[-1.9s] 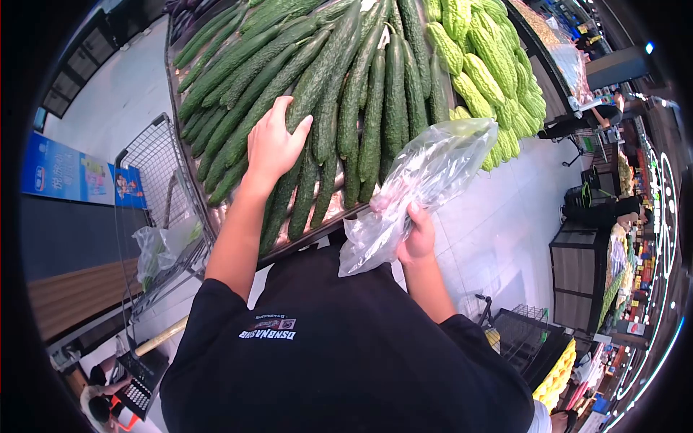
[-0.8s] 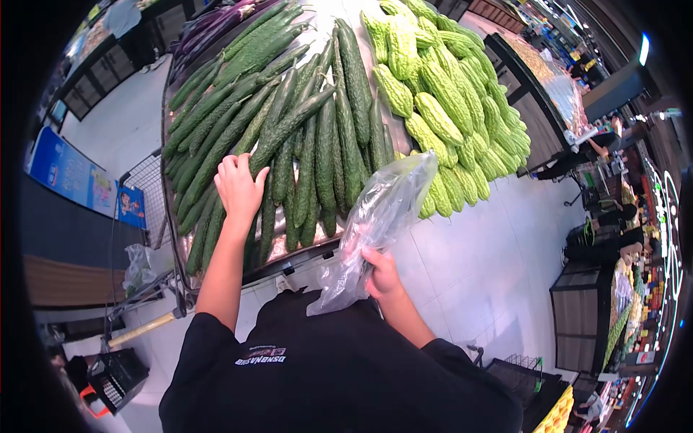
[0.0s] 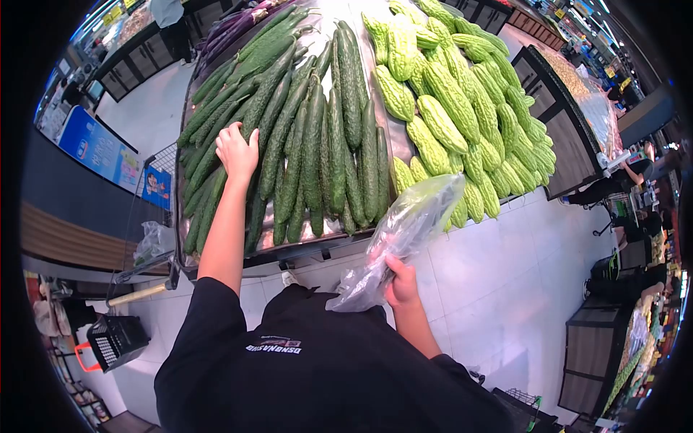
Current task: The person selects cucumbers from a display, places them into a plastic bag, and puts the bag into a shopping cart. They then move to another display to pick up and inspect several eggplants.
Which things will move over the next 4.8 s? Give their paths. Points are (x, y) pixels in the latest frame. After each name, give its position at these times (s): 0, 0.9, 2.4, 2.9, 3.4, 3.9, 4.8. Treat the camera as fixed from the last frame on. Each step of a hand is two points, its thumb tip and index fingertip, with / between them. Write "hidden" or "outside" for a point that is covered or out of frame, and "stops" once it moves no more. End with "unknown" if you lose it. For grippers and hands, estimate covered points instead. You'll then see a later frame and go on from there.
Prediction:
clear plastic bag with cucumber: (401, 238) (254, 239) (156, 283) (138, 276) (124, 279) (120, 263) (126, 241)
metal shopping cart: (157, 216) (157, 216) (157, 216) (157, 216) (149, 217) (131, 219) (115, 198)
dark green cucumber: (265, 92) (257, 113) stops
left hand: (255, 133)/(238, 125) (286, 292)/(286, 275) (172, 310)/(169, 303) (155, 303)/(153, 298) (135, 299)/(135, 295) (126, 285)/(130, 277) (131, 256)/(135, 253)
right hand: (388, 258)/(384, 236) (262, 272)/(261, 230) (178, 298)/(172, 279) (167, 300)/(156, 279) (169, 292)/(168, 284) (166, 283)/(165, 279) (223, 158)/(239, 132)

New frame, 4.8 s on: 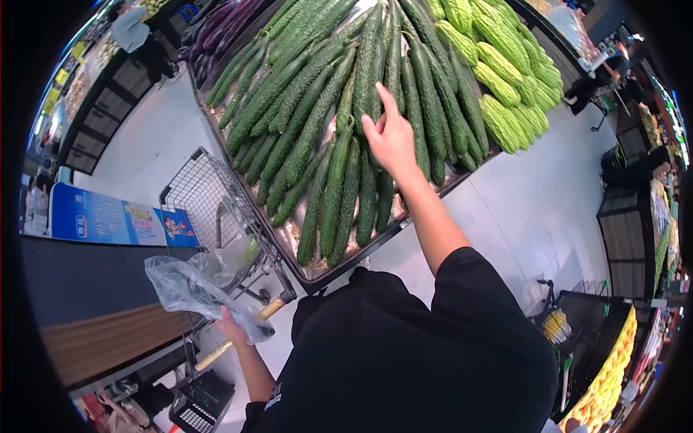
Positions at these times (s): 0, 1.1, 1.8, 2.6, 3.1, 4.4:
clear plastic bag with cucumber: (204, 294) (262, 178) (222, 215) (244, 240) (244, 218) (256, 205)
dark green cucumber: (367, 65) (416, 95) (309, 190) (255, 198) stops
dark green cucumber: (384, 98) (384, 98) (384, 98) (384, 98) (384, 98) (399, 124)
left hand: (221, 308)/(222, 302) (286, 229)/(311, 222) (236, 225)/(245, 220) (261, 247)/(265, 243) (264, 231)/(263, 224) (278, 225)/(285, 220)
right hand: (363, 122)/(382, 88) (468, 144)/(437, 169) (323, 223)/(316, 166) (275, 239)/(264, 206) (370, 149)/(379, 113) (414, 129)/(387, 111)

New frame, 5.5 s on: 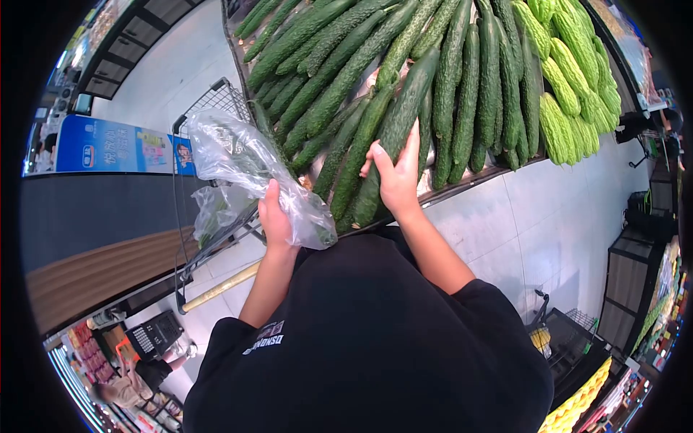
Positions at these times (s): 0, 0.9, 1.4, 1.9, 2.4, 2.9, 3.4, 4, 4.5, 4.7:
clear plastic bag with cucumber: (258, 173) (263, 158) (260, 166) (239, 183) (237, 167) (304, 156) (393, 95) (396, 68) (441, 74) (435, 89)
dark green cucumber: (398, 128) (351, 96) stops
dark green cucumber: (449, 70) (449, 70) (453, 65) (410, 122) (432, 130) (458, 113) stops
dark green cucumber: (435, 27) (435, 27) (435, 27) (435, 27) (435, 27) (435, 27) (424, 28) outside (520, 59) (508, 74)
left hand: (271, 181)/(286, 179) (287, 182)/(290, 177) (282, 186)/(286, 180) (268, 202)/(269, 193) (269, 188)/(269, 179) (370, 179)/(350, 166) (445, 137)/(432, 125) (431, 88)/(426, 77) (473, 109)/(467, 85) (474, 117)/(451, 90)
right hand: (375, 147)/(411, 112) (429, 79)/(442, 54) (437, 79)/(473, 44) (396, 152)/(436, 115) (419, 158)/(454, 116) (481, 92)/(475, 59) outside outside (586, 18)/(561, 4) (581, 40)/(553, 36)

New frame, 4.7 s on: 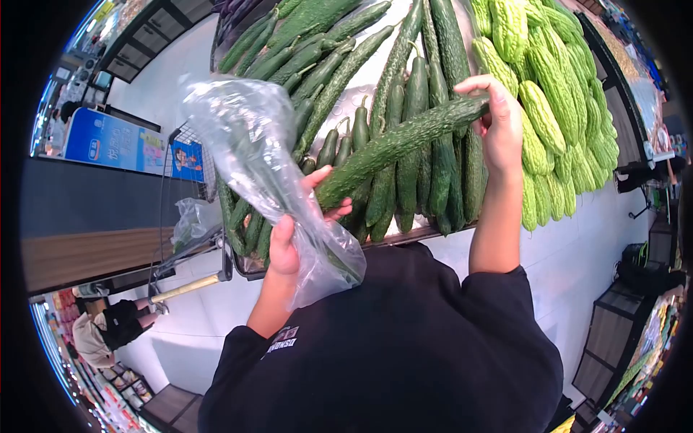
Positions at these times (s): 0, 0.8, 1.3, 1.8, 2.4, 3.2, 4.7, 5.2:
clear plastic bag with cucumber: (273, 184) (302, 192) (292, 197) (263, 200) (262, 203) (275, 191) (284, 188) (284, 188)
dark green cucumber: (401, 144) (424, 189) (465, 153) (366, 145) (326, 159) (334, 155) stops
dark green cucumber with pale scars: (413, 114) (413, 114) (413, 114) (413, 114) (413, 114) (411, 129) (514, 155) (511, 154)
left hand: (282, 219)/(319, 170) (295, 201)/(337, 175) (282, 208)/(322, 190) (271, 212)/(299, 195) (287, 216)/(299, 204) (304, 214)/(315, 201) (307, 209)/(318, 198) (307, 209)/(316, 199)
right hand: (501, 88)/(468, 87) (463, 184)/(439, 147) (526, 130)/(504, 138) (356, 104)/(360, 119) (326, 140)/(346, 134) (397, 146)/(431, 91) (542, 138)/(519, 123) (537, 146)/(523, 107)

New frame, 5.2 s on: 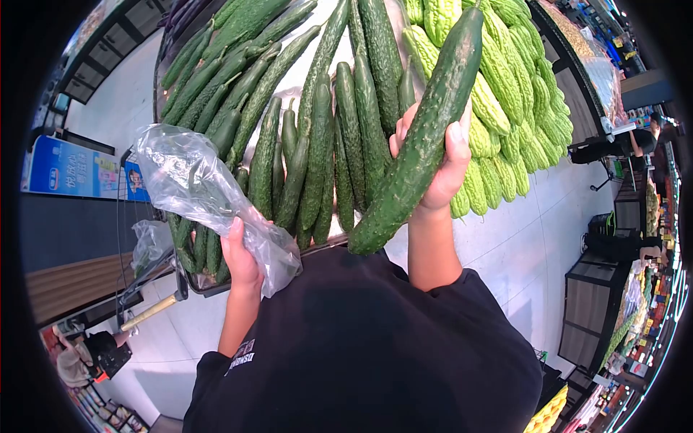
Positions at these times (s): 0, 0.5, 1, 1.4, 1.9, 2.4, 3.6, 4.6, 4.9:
clear plastic bag with cucumber: (214, 201) (215, 202) (217, 203) (218, 205) (210, 209) (166, 233) (169, 216) (233, 191) (246, 191)
dark green cucumber with pale scars: (428, 135) (465, 151) (474, 152) (479, 153) (370, 144) (246, 159) (250, 131) stops
dark green cucumber: (406, 92) (406, 92) (406, 92) (406, 92) (406, 92) (406, 92) (359, 113) (522, 210) (506, 228)
left hand: (237, 219)/(247, 208) (232, 218)/(251, 212) (233, 218)/(252, 213) (232, 219)/(251, 215) (234, 229)/(243, 217) (191, 256)/(198, 240) (193, 245)/(204, 235) (252, 221)/(262, 207) (261, 215)/(285, 208)
right hand: (458, 123)/(442, 85) (479, 117)/(435, 76) (466, 118)/(428, 66) (466, 122)/(430, 66) (410, 122)/(379, 74) (237, 150)/(274, 94) (359, 140)/(396, 98) (518, 180)/(486, 119) (503, 172)/(480, 146)

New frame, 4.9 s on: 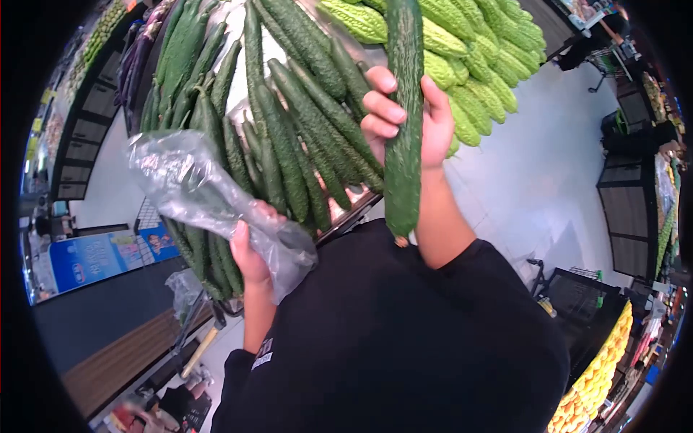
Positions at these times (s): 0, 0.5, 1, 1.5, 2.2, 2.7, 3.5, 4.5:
clear plastic bag with cucumber: (219, 206) (251, 152) (253, 165) (253, 165) (256, 165) (235, 161) (254, 155) (268, 184)
dark green cucumber: (404, 119) (289, 109) (245, 101) (259, 103) (275, 105) (278, 100) (301, 90) (209, 96)
left hand: (238, 221)/(261, 207) (281, 181)/(296, 163) (279, 208)/(304, 179) (294, 214)/(307, 175) (286, 212)/(301, 169) (322, 231)/(305, 180) (310, 206)/(311, 170) (290, 233)/(276, 218)
right hand: (436, 78)/(393, 64) (310, 90)/(313, 51) (287, 94)/(297, 43) (297, 85)/(306, 43) (301, 76)/(306, 51) (347, 71)/(313, 58) (335, 75)/(331, 60) (285, 101)/(277, 63)

